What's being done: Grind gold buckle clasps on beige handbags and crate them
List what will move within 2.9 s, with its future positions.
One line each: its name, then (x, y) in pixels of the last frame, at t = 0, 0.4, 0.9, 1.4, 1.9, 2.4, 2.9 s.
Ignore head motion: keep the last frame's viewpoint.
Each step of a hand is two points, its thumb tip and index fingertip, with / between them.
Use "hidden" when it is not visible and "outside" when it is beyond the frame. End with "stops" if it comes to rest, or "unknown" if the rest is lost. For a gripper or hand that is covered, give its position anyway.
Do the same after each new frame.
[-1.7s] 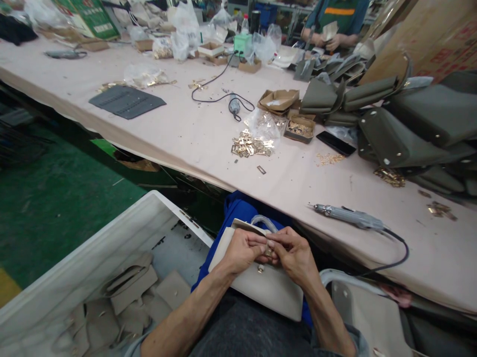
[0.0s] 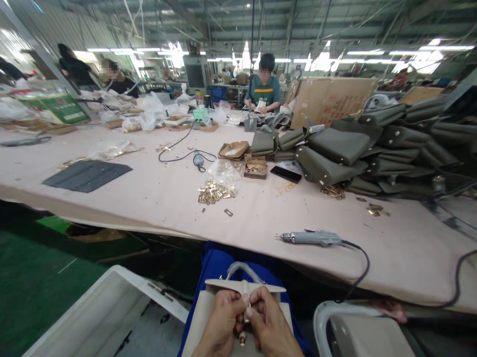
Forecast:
beige handbag: (241, 325) (241, 319) (240, 315) (241, 334) (240, 343) (241, 338) (236, 322)
gold buckle clasp piece: (246, 315) (247, 312) (243, 310) (245, 292) (247, 276) (246, 275) (243, 267)
left hand: (254, 294)/(249, 306) (251, 291)/(247, 306) (248, 286)/(243, 298) (250, 283)/(251, 275) (253, 278)/(255, 280) (252, 275)/(253, 283) (245, 267)/(247, 273)
right hand: (245, 308)/(249, 307) (245, 308)/(249, 307) (249, 307)/(240, 308) (253, 274)/(253, 287) (249, 270)/(249, 277) (244, 264)/(248, 276) (253, 249)/(255, 260)

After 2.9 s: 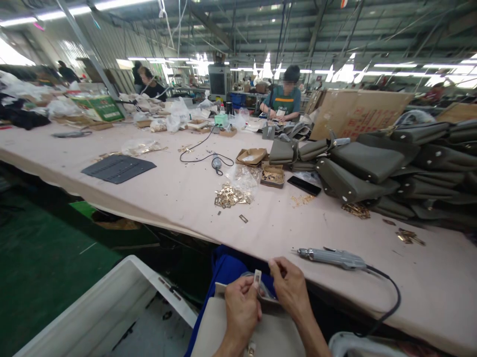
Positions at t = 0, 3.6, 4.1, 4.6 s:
beige handbag: (250, 333) hidden hidden (258, 286)
gray corded electric screwdriver: (332, 258) (340, 212) (342, 212) (340, 218)
gold buckle clasp piece: (258, 277) hidden hidden (262, 264)
right hand: (271, 259)/(271, 270) (340, 200)/(343, 205) (342, 199)/(345, 208) (340, 206)/(343, 210)

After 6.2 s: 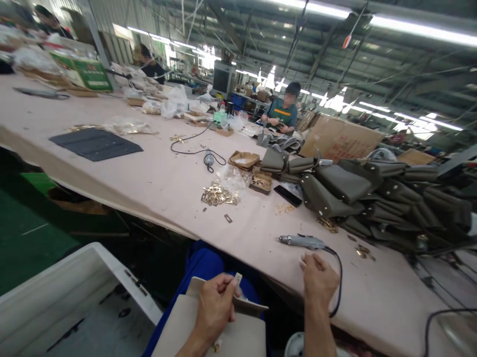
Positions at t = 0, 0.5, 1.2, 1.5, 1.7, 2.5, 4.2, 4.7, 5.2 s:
beige handbag: (212, 330) (208, 332) (209, 339) (213, 341) (215, 340) (216, 342) (218, 344) (223, 333) (222, 336)
gold rectangular clasp plate: (228, 218) (228, 218) (239, 228) (248, 264) (244, 269) (237, 278) stops
left hand: (239, 276)/(238, 289) (236, 280)/(236, 291) (236, 278)/(236, 286) (240, 274)/(242, 281) (240, 276)/(245, 279) (239, 278)/(246, 276) (239, 281)/(242, 281) stops

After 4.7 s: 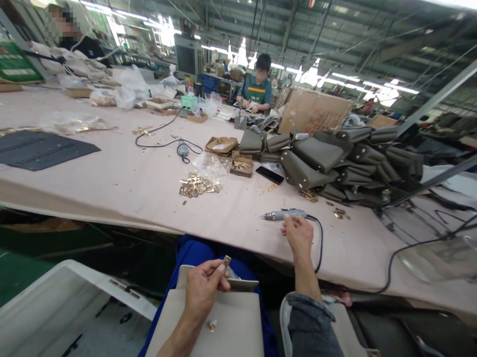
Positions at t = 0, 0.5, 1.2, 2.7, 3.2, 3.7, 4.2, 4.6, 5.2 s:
beige handbag: (212, 317) (212, 320) (216, 309) (215, 306) (214, 306) (212, 315) (207, 320) (207, 323) (207, 324)
gray corded electric screwdriver: (285, 215) (290, 213) (309, 215) (298, 216) (300, 218) (287, 228) (261, 236) stops

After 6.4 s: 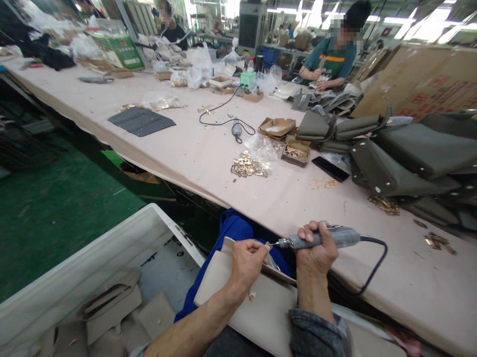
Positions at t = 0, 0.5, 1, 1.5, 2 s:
gray corded electric screwdriver: (319, 239) (320, 240) (325, 243) (316, 243) (304, 238)
right hand: (322, 226)/(323, 229) (320, 226)/(325, 228) (315, 225)/(320, 227) (295, 224)/(301, 227) (282, 226)/(288, 227)

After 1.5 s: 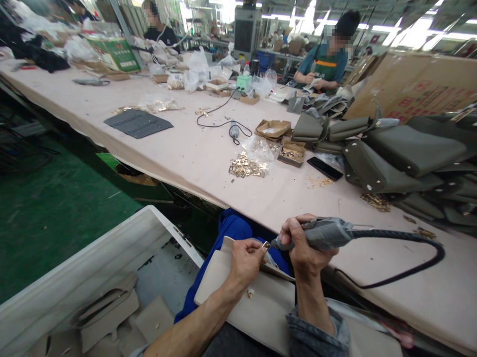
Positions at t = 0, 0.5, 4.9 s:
gray corded electric screwdriver: (311, 236) (300, 232) (352, 197)
right hand: (291, 219)/(297, 222) (279, 221)/(285, 222) (354, 188)/(359, 191)

